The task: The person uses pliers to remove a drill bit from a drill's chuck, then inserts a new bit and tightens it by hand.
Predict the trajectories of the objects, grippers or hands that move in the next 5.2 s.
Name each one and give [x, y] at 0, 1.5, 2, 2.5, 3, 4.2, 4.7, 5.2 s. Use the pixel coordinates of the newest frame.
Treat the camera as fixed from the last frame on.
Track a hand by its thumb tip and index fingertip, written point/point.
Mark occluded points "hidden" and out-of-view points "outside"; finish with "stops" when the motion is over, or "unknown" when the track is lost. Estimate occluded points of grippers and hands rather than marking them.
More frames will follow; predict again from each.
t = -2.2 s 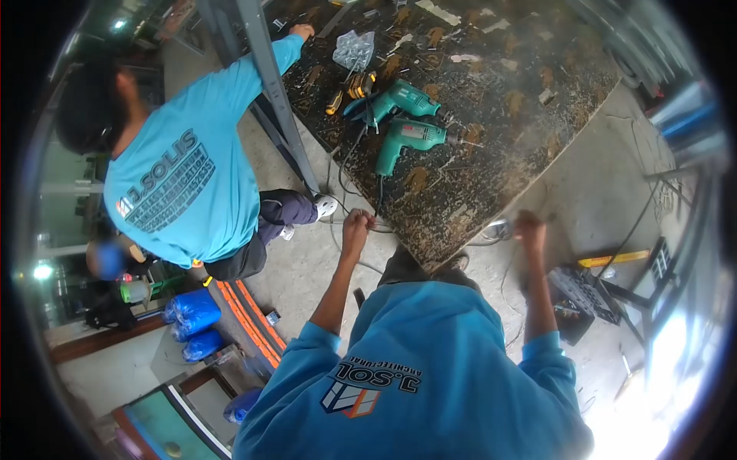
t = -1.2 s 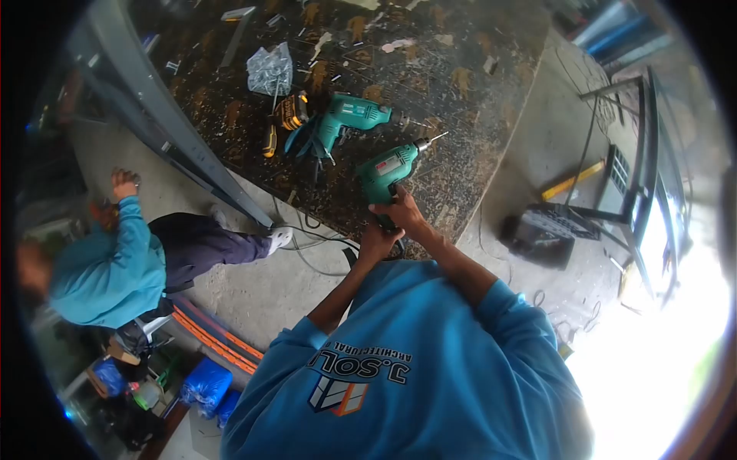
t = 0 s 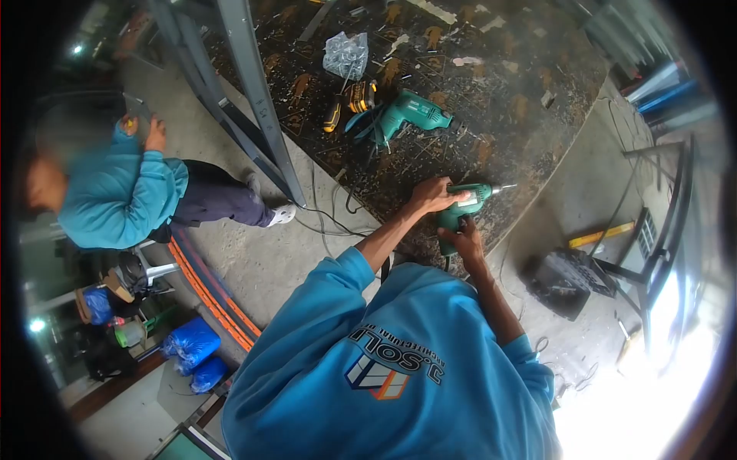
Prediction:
dark green corded drill with white label: [462, 204] [484, 265] [432, 276] [443, 265] [442, 264] [431, 263] [445, 247] [451, 231]
thin metal drill bit: [509, 186] [471, 169] [369, 182] [398, 164] [399, 162] [397, 165] [429, 151] [441, 143]
left hand: [468, 199]/[448, 186] [491, 218]/[497, 222] [412, 212]/[417, 226] [446, 198]/[441, 202] [449, 198]/[437, 209] [442, 196]/[430, 208] [463, 184]/[457, 192] [463, 161]/[464, 176]
right hand: [440, 233]/[454, 214] [484, 295]/[509, 258] [455, 293]/[452, 254] [455, 289]/[459, 258] [453, 283]/[458, 253] [459, 279]/[449, 256] [452, 282]/[470, 241] [461, 268]/[469, 231]

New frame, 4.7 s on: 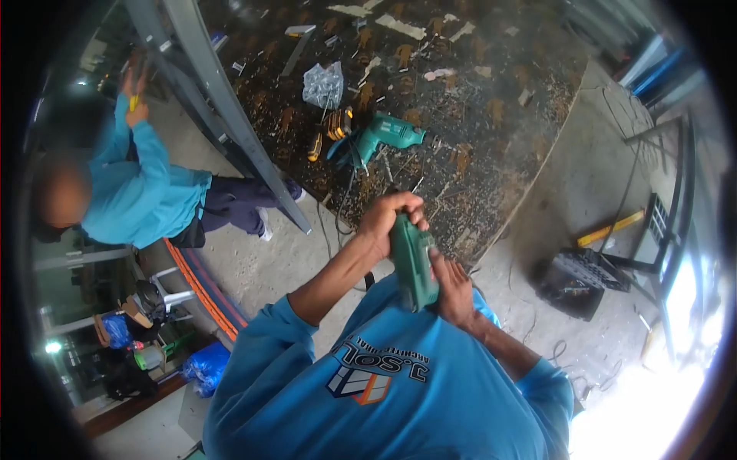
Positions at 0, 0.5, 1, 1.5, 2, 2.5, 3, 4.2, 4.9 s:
dark green corded drill with white label: [415, 260] [418, 244] [412, 260] [465, 226] [474, 262] stops
thin metal drill bit: [388, 170] [400, 160] hidden hidden hidden [609, 332] hidden hidden hidden
left hand: [415, 198]/[411, 207] [414, 176]/[421, 190] [421, 202]/[412, 210] [421, 190]/[410, 178] [424, 194]/[422, 189] [609, 333]/[611, 329] [647, 362]/[646, 360] [690, 347]/[689, 347] [670, 376]/[668, 374]
right hand: [422, 292]/[430, 252] [431, 278]/[429, 242] [432, 281]/[421, 251] [457, 257]/[449, 232] [494, 309]/[513, 281] [600, 386]/[605, 379] [583, 412]/[581, 411] [678, 371]/[678, 368] [678, 369]/[676, 367]

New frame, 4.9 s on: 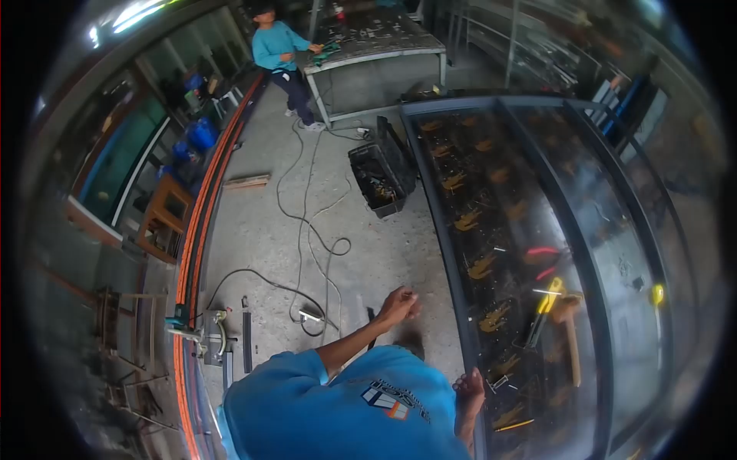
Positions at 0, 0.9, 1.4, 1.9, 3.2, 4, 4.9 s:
left hand: [416, 296]/[416, 297] [436, 320]/[437, 322] [321, 222]/[324, 226] [310, 128]/[313, 130] [304, 61]/[306, 65] [318, 58]/[320, 60] [325, 50]/[326, 52]
right hand: [476, 373]/[473, 368] [445, 389]/[446, 382] [336, 225]/[338, 226] [324, 119]/[322, 121] [326, 40]/[326, 42] [326, 48]/[327, 50] [326, 53]/[328, 53]

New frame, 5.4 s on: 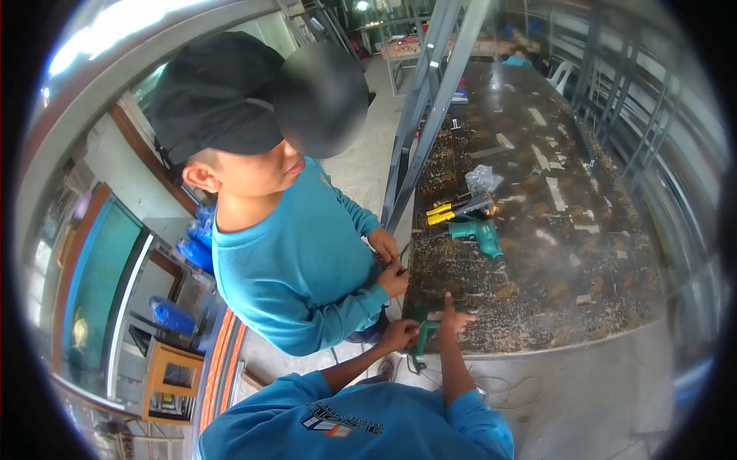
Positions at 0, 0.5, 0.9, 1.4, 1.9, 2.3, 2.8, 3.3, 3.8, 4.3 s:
dark green corded drill with white label: [430, 320] [422, 347] [424, 334] [435, 322] [446, 318] [455, 311] [462, 305] [462, 309] [469, 300] [468, 301]
short silver drill bit: [469, 313] [459, 296] [451, 282] [453, 284] [471, 280] [473, 275] [474, 282] stops
left hand: [418, 329]/[419, 327] [415, 302]/[415, 300] [449, 283]/[449, 282] [450, 287]/[450, 283] [471, 281]/[470, 280] [473, 277]/[472, 278] [474, 285]/[472, 286] stops
right hand: [448, 297]/[476, 312] [419, 328]/[440, 307] [433, 327]/[447, 307] [438, 307]/[452, 297] [457, 298]/[458, 298] [458, 298]/[460, 299] [465, 297]/[463, 300] [462, 301]/[460, 304] [468, 291]/[471, 290] [465, 294]/[475, 290]

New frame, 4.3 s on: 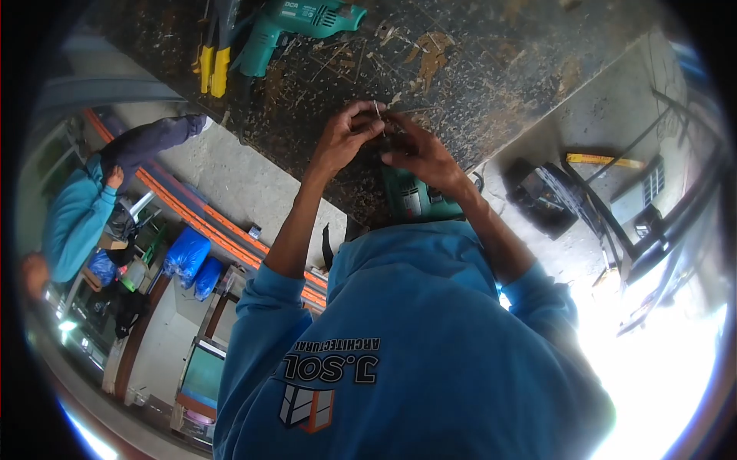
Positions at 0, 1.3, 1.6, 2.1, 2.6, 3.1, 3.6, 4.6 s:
left hand: [382, 122]/[382, 115] [379, 127]/[380, 123] [374, 126]/[375, 118] [287, 141]/[294, 133] [168, 206]/[162, 193] [182, 225]/[177, 207] [228, 183]/[230, 177] [309, 125]/[307, 125]
right hand: [387, 161]/[390, 117] [376, 158]/[387, 118] [375, 162]/[382, 116] [375, 160]/[384, 113] [368, 157]/[385, 114] [378, 155]/[383, 120] [362, 165]/[374, 127] [389, 123]/[404, 105]

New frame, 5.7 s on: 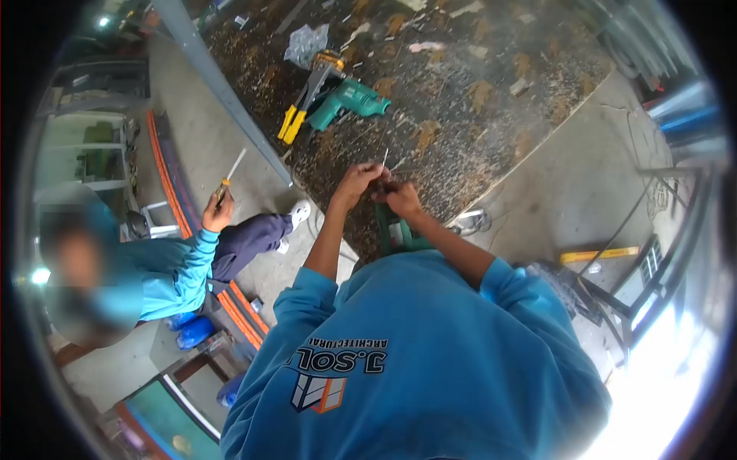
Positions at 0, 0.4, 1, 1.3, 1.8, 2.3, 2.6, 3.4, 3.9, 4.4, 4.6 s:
short silver drill bit: [385, 158] [373, 161] [372, 163] stops
right hand: [378, 197]/[382, 189] [374, 196]/[384, 191] [374, 196]/[383, 189] [376, 197]/[385, 188] [370, 197]/[380, 175] [372, 193]/[381, 170] [376, 192]/[380, 175] [375, 187]/[371, 174] [366, 194]/[377, 169] stops

